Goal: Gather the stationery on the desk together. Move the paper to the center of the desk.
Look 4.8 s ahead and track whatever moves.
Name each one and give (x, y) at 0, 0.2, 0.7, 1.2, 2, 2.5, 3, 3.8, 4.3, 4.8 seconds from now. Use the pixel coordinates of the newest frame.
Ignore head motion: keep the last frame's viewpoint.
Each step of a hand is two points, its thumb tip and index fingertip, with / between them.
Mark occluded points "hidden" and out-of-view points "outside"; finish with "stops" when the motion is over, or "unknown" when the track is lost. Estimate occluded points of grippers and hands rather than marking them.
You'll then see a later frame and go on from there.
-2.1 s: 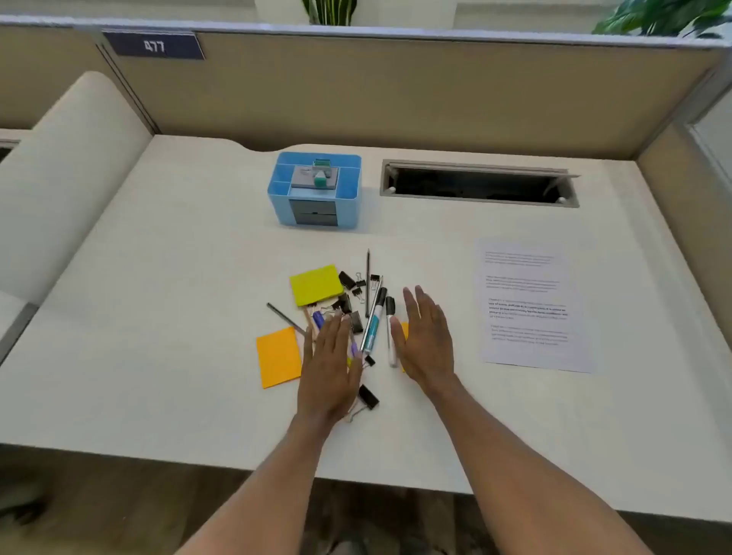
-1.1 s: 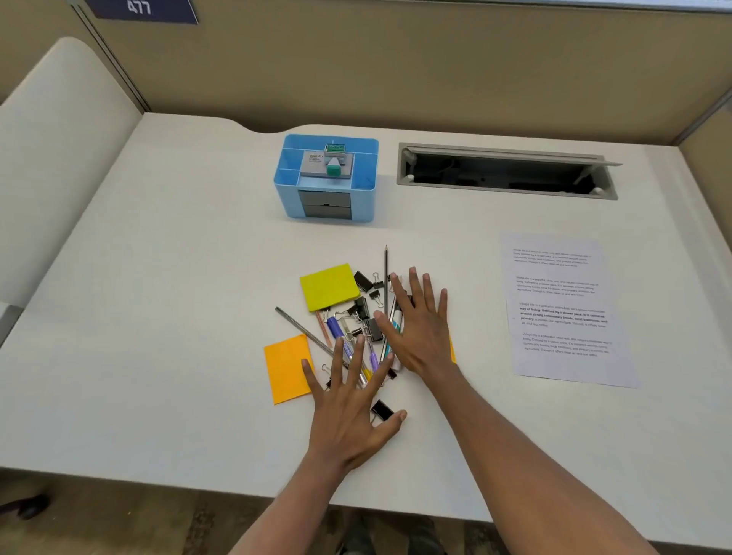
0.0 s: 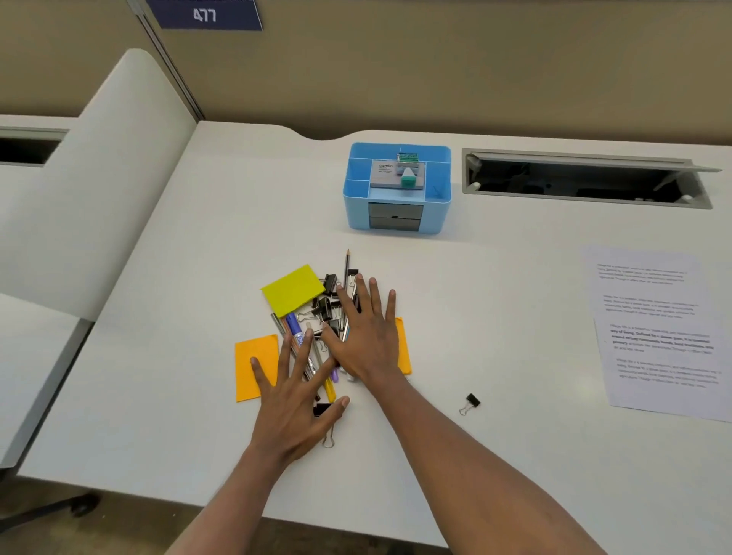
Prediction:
printed paper sheet: (661, 332) (661, 332) (661, 332) (661, 332) (661, 332) (661, 332) (661, 332) (653, 334) (651, 335) (601, 314)
yellow-green sticky note pad: (293, 291) (274, 284) (272, 274) stops
orange sticky note pad: (257, 367) (236, 358) (230, 353) stops
orange sticky note pad: (399, 347) (379, 342) (336, 342) stops
blue-capped marker: (299, 334) (278, 326) (272, 333) stops
striped pencil: (349, 311) (332, 301) (318, 304) stops
dark pencil: (345, 284) (327, 279) (319, 279) stops
striped pencil: (288, 343) (266, 332) (263, 342) stops
yellow-capped pen: (324, 373) (301, 365) (284, 354) stops
purple-capped pen: (334, 364) (310, 355) (295, 345) stops
large black binder clip: (324, 411) (298, 400) (292, 395) stops
bunch of black binder clips: (326, 304) (306, 298) (298, 296) stops
left hand: (344, 397)/(336, 352) (317, 386)/(311, 342) (311, 389)/(304, 344) (304, 389)/(290, 346) (300, 353)/(292, 327) (502, 312)/(494, 285) (615, 312)/(584, 284) (629, 304)/(615, 312) (623, 309)/(624, 299) (561, 295)/(558, 290)
right hand: (326, 323)/(343, 284) (306, 319)/(325, 281) (434, 358)/(466, 335) (326, 347)/(354, 315) (334, 343)/(358, 312) (567, 314)/(589, 299) (687, 331)/outside (691, 331)/outside (691, 331)/outside (686, 311)/(682, 305)

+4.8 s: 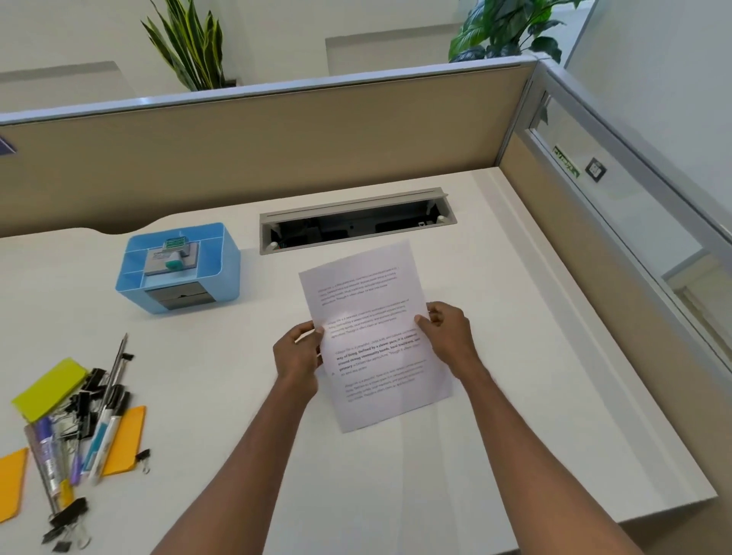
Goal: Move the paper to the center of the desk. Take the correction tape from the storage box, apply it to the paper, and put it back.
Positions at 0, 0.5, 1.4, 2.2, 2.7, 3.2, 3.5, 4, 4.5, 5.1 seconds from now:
printed paper sheet: (373, 335) (292, 398) (289, 416) stops
green-handled stamp (correction tape): (175, 255) (175, 255) (175, 255) (175, 255) (174, 255) (171, 236) (157, 242) (157, 249) (159, 251) (161, 254)
grey ink pad lid: (169, 259) (169, 259) (169, 259) (169, 259) (169, 259) (171, 252) (168, 238) (154, 239) (151, 240) (167, 248)
left hand: (324, 331)/(322, 327) (227, 383)/(219, 373) (219, 403)/(217, 385) (140, 283)/(124, 256) (159, 271)/(160, 243) (151, 259)/(162, 245) (145, 236)/(160, 241) (146, 229)/(160, 238) (145, 229)/(159, 238) (144, 250)/(158, 245)
right hand: (418, 318)/(420, 312) (327, 374)/(332, 371) (325, 397)/(326, 380) (160, 270)/(171, 251) (158, 267)/(172, 248) (162, 231)/(169, 221) (148, 235)/(156, 226) (139, 241)/(150, 235) (139, 248)/(146, 231) (144, 244)/(157, 234)

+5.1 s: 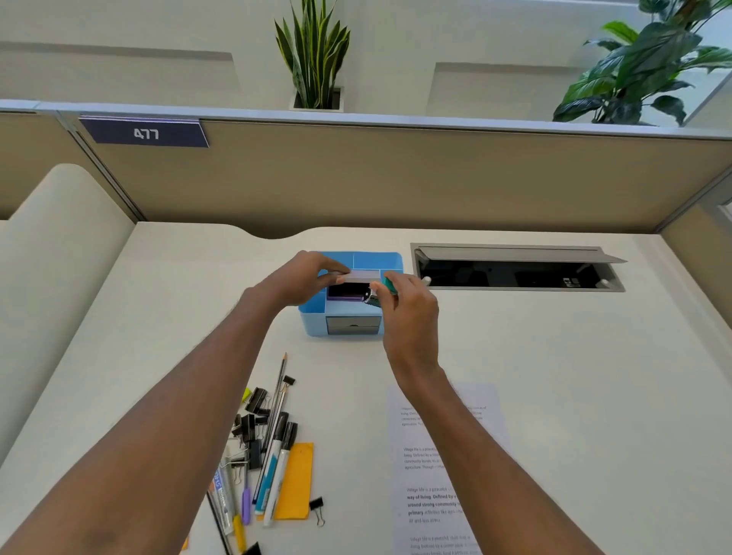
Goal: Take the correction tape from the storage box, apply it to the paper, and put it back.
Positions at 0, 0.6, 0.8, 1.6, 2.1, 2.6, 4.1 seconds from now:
green-handled stamp (correction tape): (380, 291) (445, 335) (475, 365) outside outside outside (470, 377)
left hand: (338, 275)/(345, 269) (343, 299)/(347, 279) (345, 301)/(346, 276) outside/(475, 496) outside/(476, 499) outside/(476, 500) (446, 491)/(442, 424)
right hand: (380, 282)/(386, 271) (447, 332)/(454, 318) (479, 364)/(485, 348) outside/(525, 550) outside outside (484, 382)/(494, 361)

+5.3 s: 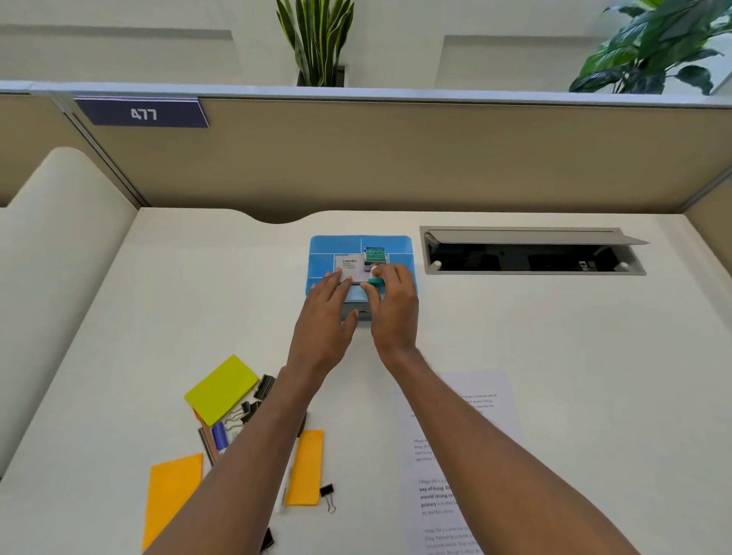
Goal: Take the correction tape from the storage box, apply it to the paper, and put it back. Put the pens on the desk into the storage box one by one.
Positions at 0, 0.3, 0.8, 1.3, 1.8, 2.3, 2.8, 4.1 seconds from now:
blue-capped marker: (221, 438) (221, 438) (221, 438) (221, 438) (221, 438) (237, 432) (228, 436) (284, 249)
teal marker with black cap: (280, 455) (280, 455) (280, 455) (280, 455) (280, 455) (277, 459) (297, 340) (302, 254)
left hand: (356, 314)/(345, 275) (355, 312)/(344, 274) (328, 345)/(313, 309) (230, 451)/(211, 429) (235, 443)/(213, 433) (240, 448)/(216, 434) (220, 435)/(199, 408) (275, 241)/(266, 214)
right hand: (361, 283)/(376, 269) (360, 284)/(378, 265) (349, 323)/(367, 301) (292, 430)/(287, 415) (270, 433)/(291, 403) (276, 427)/(293, 400) (300, 319)/(301, 302) (319, 305)/(319, 288)

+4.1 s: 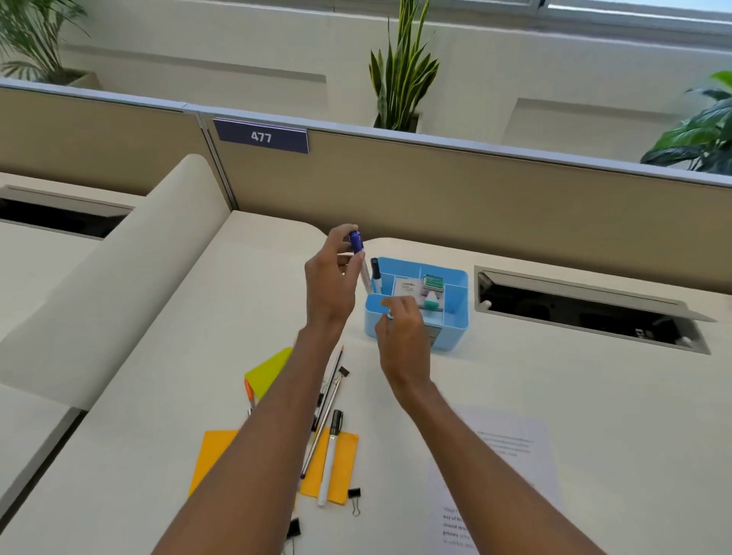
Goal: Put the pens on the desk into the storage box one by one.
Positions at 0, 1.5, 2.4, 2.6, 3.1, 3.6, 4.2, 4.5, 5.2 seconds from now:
blue-capped marker: (361, 261) (375, 272) stops
white marker with black cap: (329, 458) (392, 265) (383, 272) stops
striped pencil: (321, 426) (321, 426) (321, 426) (321, 426) (322, 432) (341, 373) (383, 284) (375, 273) (370, 280)
dark pencil: (331, 383) (331, 383) (331, 383) (331, 383) (331, 383) (331, 383) (331, 383) (331, 383) (331, 399)
left hand: (358, 252)/(356, 229) (328, 357)/(329, 335) (303, 383)/(302, 361) (294, 400)/(292, 377) (269, 480)/(268, 452) (296, 478)/(288, 447) (306, 447)/(300, 427) (314, 434)/(309, 416) (251, 445)/(249, 431)
right hand: (381, 316)/(383, 301) (403, 256)/(404, 246) (376, 281)/(376, 263) (350, 330)/(349, 315) (344, 397)/(345, 387) (354, 336)/(354, 345) (387, 275)/(386, 277) (379, 270)/(385, 268) (345, 351)/(339, 349)

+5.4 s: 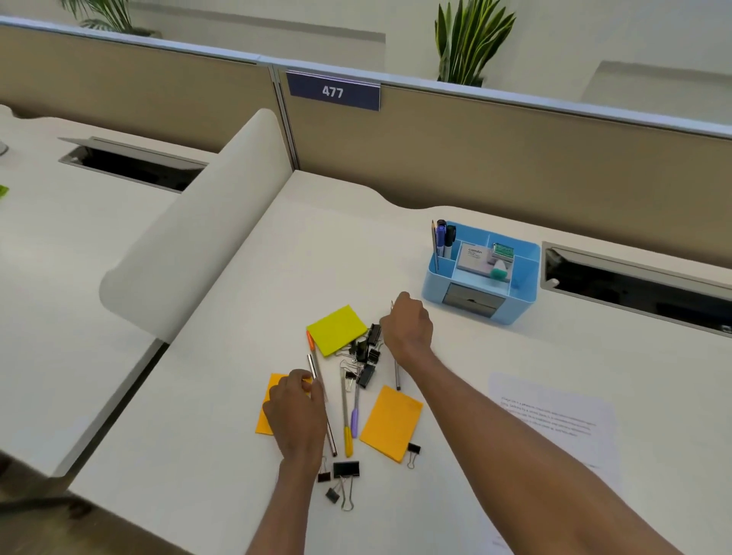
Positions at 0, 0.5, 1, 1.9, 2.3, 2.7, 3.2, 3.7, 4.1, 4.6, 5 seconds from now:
dark pencil: (396, 349) (459, 246) (442, 251) stops
striped pencil: (323, 405) (327, 410) (322, 403) (464, 235) (438, 247) stops
orange-capped pen: (316, 359) (316, 359) (316, 359) (316, 359) (316, 359) (316, 359) (316, 359) (311, 361) (306, 346) (321, 364) (331, 347)
yellow-capped pen: (347, 415) (347, 415) (347, 415) (347, 415) (347, 415) (347, 415) (347, 415) (343, 418) (377, 374) (556, 261) (529, 275)
left hand: (314, 381)/(311, 379) (323, 371)/(315, 384) (324, 363)/(322, 375) (424, 274)/(421, 260) (375, 321)/(375, 311) (323, 364)/(324, 352) (320, 411)/(318, 393) (308, 352)/(296, 342) (309, 348)/(296, 340) (318, 346)/(310, 343) (328, 332)/(319, 323)
right hand: (397, 318)/(398, 313) (471, 215)/(470, 214) (448, 241)/(448, 242) (479, 203)/(479, 194) (439, 231)/(438, 228) (431, 253)/(439, 240) (346, 406)/(350, 402) (353, 416)/(355, 417) (385, 376)/(383, 377) (566, 252)/(570, 248) (531, 263)/(531, 254)

